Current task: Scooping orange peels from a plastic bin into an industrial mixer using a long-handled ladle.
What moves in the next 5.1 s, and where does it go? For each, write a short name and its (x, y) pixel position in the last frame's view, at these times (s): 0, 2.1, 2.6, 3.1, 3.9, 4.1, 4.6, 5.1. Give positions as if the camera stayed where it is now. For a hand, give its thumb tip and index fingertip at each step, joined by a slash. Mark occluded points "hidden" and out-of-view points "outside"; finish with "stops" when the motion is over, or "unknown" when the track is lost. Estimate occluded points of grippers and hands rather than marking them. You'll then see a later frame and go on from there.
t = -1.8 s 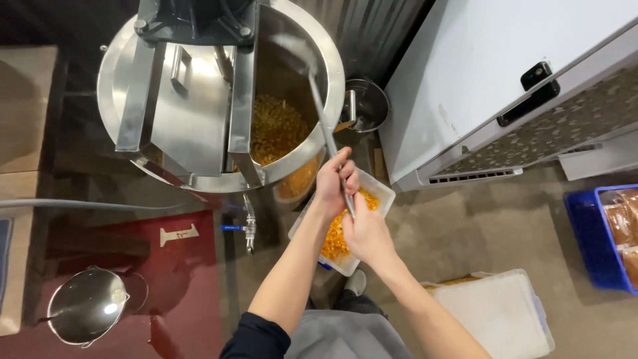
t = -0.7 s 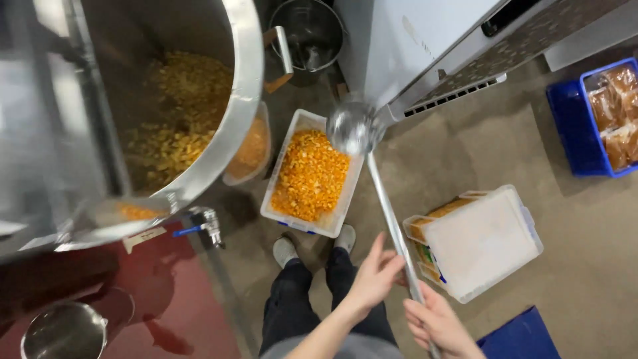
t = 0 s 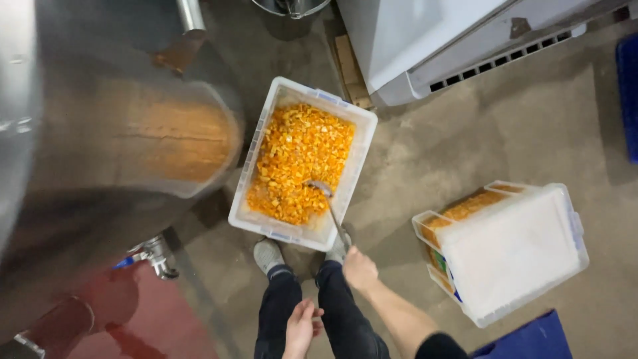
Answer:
long-handled steel ladle: (335, 218) (383, 306) outside outside hidden hidden outside outside
left hand: (312, 301)/(314, 299) (409, 354)/(422, 357) outside outside unknown

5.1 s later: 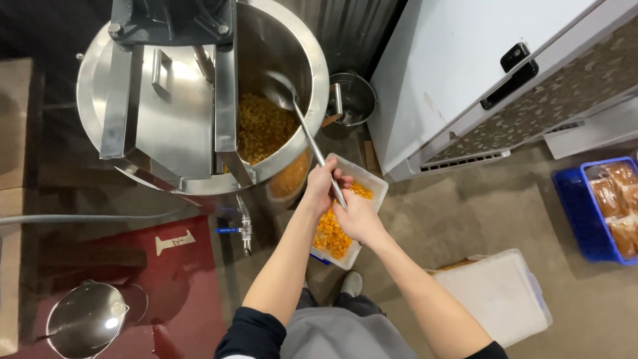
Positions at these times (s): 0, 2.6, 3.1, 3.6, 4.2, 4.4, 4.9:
long-handled steel ladle: (310, 138) (347, 201) (338, 227) (324, 244) (329, 242) (329, 247) (344, 257)
right hand: (334, 206)/(334, 204) (360, 229)/(360, 221) (352, 251)/(351, 249) (339, 269)/(340, 259) (349, 264)/(343, 258) (348, 271)/(340, 264) (357, 298)/(351, 294)

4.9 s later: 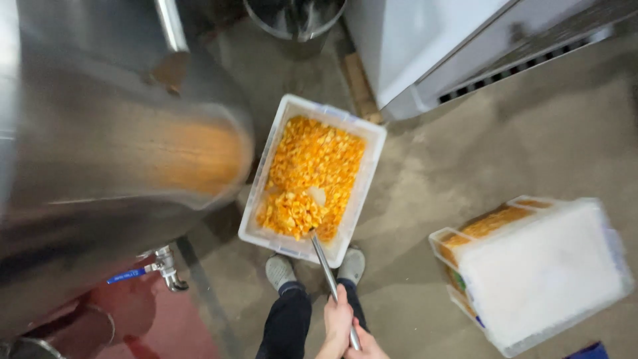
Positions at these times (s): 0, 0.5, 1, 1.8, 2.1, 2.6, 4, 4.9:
long-handled steel ladle: (325, 265) (387, 326) outside outside outside hidden outside outside
left hand: (339, 285)/(348, 304) outside outside outside outside unknown
right hand: (349, 324)/(340, 315) outside outside outside outside unknown

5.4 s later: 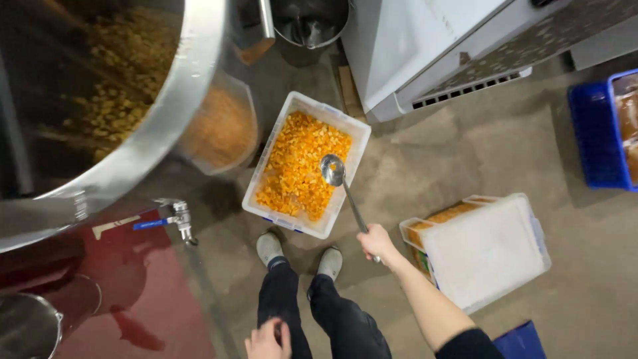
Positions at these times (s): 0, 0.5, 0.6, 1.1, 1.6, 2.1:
long-handled steel ladle: (353, 205) (330, 206) (326, 216) (318, 219) (297, 222) (297, 225)
left hand: (284, 323)/(281, 320) (302, 307)/(299, 305) (304, 308)/(302, 306) (322, 228)/(333, 234) (302, 225)/(310, 234) (304, 230)/(311, 243)
right hand: (360, 235)/(361, 238) (344, 244)/(348, 234) (339, 248)/(341, 243) (330, 250)/(328, 244) (314, 249)/(309, 234) (312, 259)/(315, 254)

